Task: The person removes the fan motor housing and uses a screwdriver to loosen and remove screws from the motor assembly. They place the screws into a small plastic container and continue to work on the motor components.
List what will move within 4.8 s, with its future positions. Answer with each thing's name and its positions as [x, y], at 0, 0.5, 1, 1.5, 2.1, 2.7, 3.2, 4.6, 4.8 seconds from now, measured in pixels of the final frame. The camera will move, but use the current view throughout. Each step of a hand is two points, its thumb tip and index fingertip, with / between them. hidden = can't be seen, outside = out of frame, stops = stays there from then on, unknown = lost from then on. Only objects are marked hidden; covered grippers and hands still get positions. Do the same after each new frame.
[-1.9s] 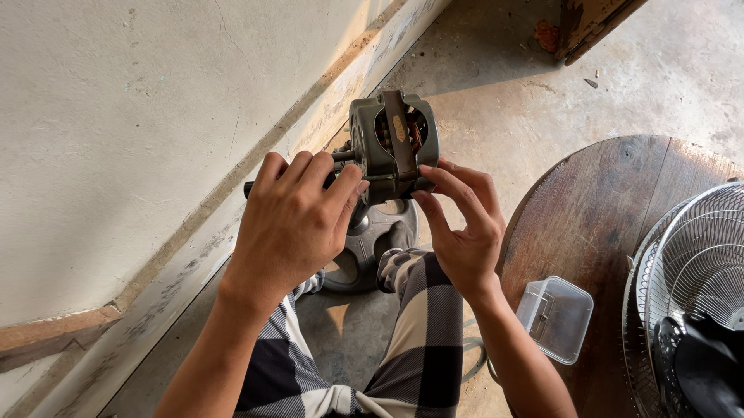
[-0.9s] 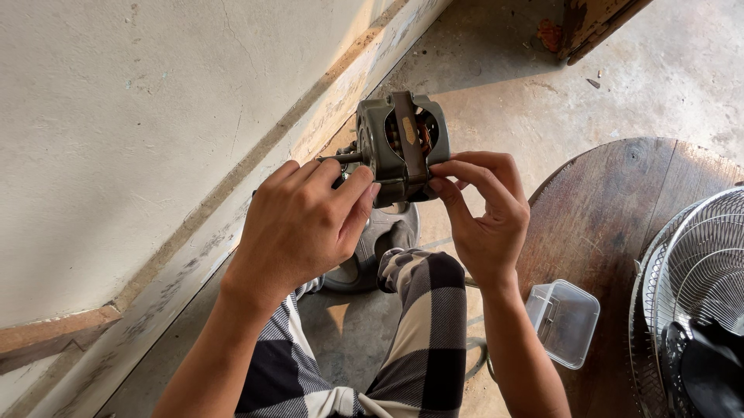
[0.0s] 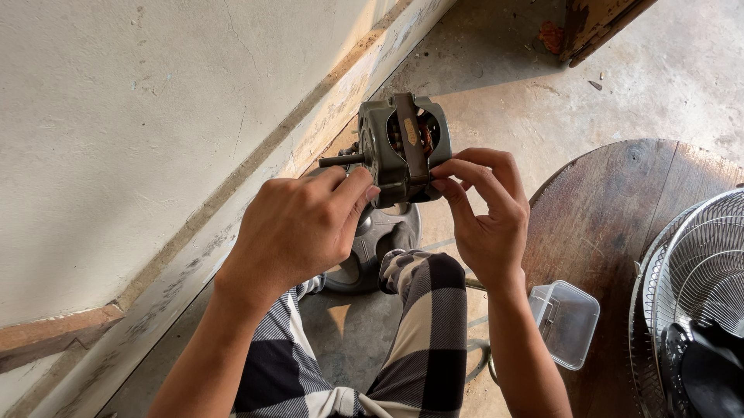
black-handled screwdriver: [352, 191] [359, 197] [371, 198] [378, 201] [377, 201] [376, 200] [375, 201] [382, 209] [380, 209]
long metal bolt: [399, 183] [413, 181] stops
left hand: [371, 197]/[361, 194] [388, 204]/[379, 192] [397, 192]/[395, 174] [397, 196]/[395, 173] [397, 196]/[395, 172] [396, 196]/[393, 171] [396, 197]/[393, 170] [401, 194]/[395, 176] [400, 193]/[395, 176]

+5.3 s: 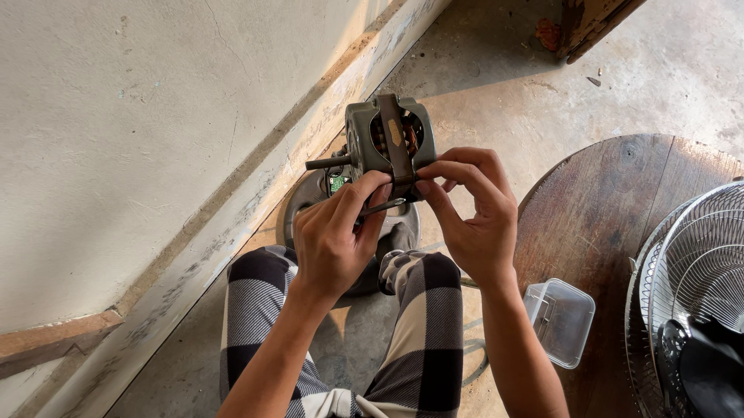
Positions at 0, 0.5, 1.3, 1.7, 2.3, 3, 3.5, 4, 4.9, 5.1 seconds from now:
black-handled screwdriver: [370, 211] [370, 208] [368, 208] [366, 208] [368, 210] [364, 214] [358, 219] [340, 236] [312, 330] [305, 350]
long metal bolt: [402, 180] [401, 179] [400, 179] [400, 181] [400, 180] [399, 183] [389, 183] [374, 200] [362, 296] [359, 317]
small metal nut: hidden hidden [418, 174] [415, 179] [429, 179] [432, 181] [429, 184] [429, 196] [390, 290] [387, 313]
left hand: [389, 197]/[384, 176] [387, 196]/[382, 176] [385, 197]/[380, 173] [386, 195]/[380, 175] [388, 198]/[382, 178] [388, 197]/[382, 177] [382, 198]/[373, 177] [362, 215]/[352, 195] [344, 303]/[340, 291] [339, 324]/[334, 317]
right hand: [419, 185]/[423, 168] [420, 183]/[423, 166] [419, 182]/[424, 163] [416, 187]/[420, 168] [432, 188]/[435, 171] [437, 190]/[436, 171] [433, 193]/[435, 174] [432, 208]/[435, 190] [396, 300]/[397, 279] [392, 324]/[397, 305]

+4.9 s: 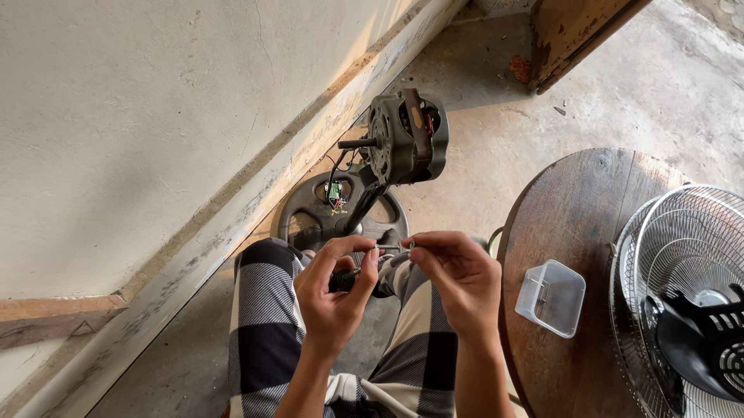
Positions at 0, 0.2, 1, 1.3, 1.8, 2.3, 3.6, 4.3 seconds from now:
black-handled screwdriver: [345, 278] [339, 295] [334, 352] [338, 361] [340, 361] [347, 363] [343, 355] [341, 352]
long metal bolt: [389, 247] [386, 266] [389, 323] [392, 332] [395, 333] [401, 336] [402, 329] [401, 330]
small metal nut: [412, 246] [409, 267] [401, 320] [406, 327] [407, 327] stops
left hand: [373, 254]/[371, 242] [368, 274]/[365, 265] [374, 326]/[371, 319] [379, 333]/[376, 328] [380, 335]/[378, 331] [387, 341]/[387, 335] [390, 338]/[383, 325] [388, 340]/[372, 317]
right hand: [417, 255]/[418, 237] [414, 277]/[418, 259] [405, 330]/[409, 311] [411, 336]/[413, 317] [415, 331]/[413, 316] [422, 323]/[411, 327] [418, 337]/[414, 322] [419, 335]/[412, 324]

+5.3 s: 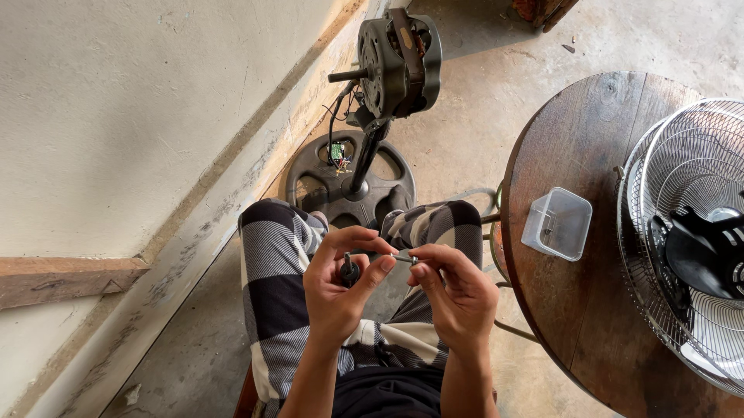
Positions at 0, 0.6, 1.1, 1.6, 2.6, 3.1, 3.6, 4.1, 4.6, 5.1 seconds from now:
black-handled screwdriver: [350, 271] [342, 270] [342, 271] [343, 268] [391, 262] [465, 257] [522, 250] [553, 240] [550, 233] [545, 233]
long metal bolt: [403, 258] [403, 256] [401, 254] [403, 257] [434, 259] [488, 265] [534, 270] [557, 269] [544, 254] [544, 254]
small metal nut: [414, 260] [415, 257] [413, 256] [414, 258] [454, 260] [522, 262] [576, 263] [599, 260] [591, 241] [591, 241]
left hand: [390, 261]/[373, 237] [390, 262]/[371, 240] [389, 263]/[368, 239] [390, 261]/[369, 237] [432, 262]/[420, 242] [500, 261]/[497, 244] [551, 259]/[552, 243] [579, 247]/[583, 230] [575, 238]/[573, 227] [569, 239]/[567, 229]
right hand: [417, 268]/[417, 252] [414, 267]/[415, 250] [411, 268]/[414, 247] [411, 267]/[415, 249] [451, 269]/[456, 252] [516, 268]/[525, 255] [572, 271]/[585, 256] [596, 263]/[602, 256] [588, 250]/[608, 245] [594, 244]/[608, 237]

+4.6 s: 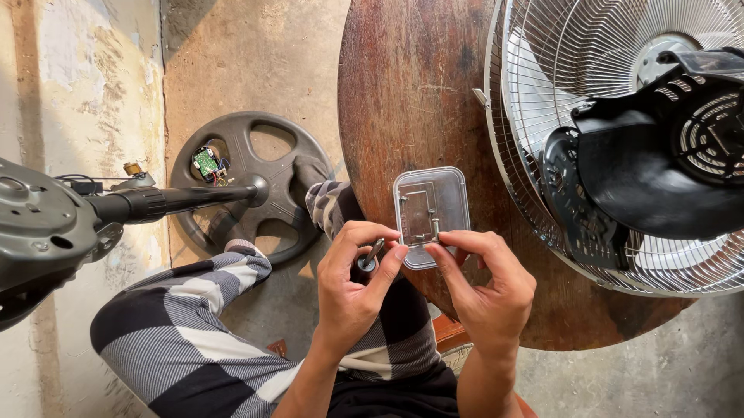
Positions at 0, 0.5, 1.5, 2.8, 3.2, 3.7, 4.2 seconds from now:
black-handled screwdriver: [369, 261] [367, 260] [211, 341] [48, 323] [46, 320] [43, 319] [35, 295]
left hand: [403, 248]/[395, 235] [400, 249]/[392, 237] [230, 323]/[235, 310] [52, 296]/[53, 280] [51, 287]/[55, 273] [51, 288]/[54, 276] [56, 293]/[18, 294]
right hand: [431, 247]/[448, 233] [434, 236]/[443, 222] [271, 340]/[265, 332] [131, 237]/[121, 225] [131, 238]/[118, 221] [125, 236]/[114, 221] [124, 232]/[119, 226]

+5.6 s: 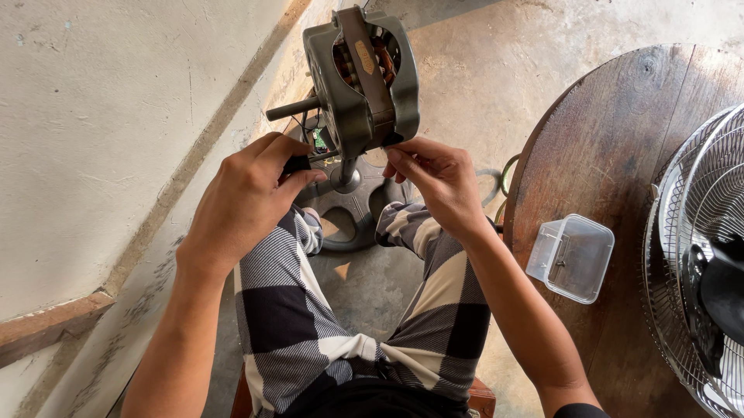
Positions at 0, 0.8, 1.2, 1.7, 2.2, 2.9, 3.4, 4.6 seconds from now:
right hand: [394, 156]/[383, 151] [391, 145]/[387, 140] stops

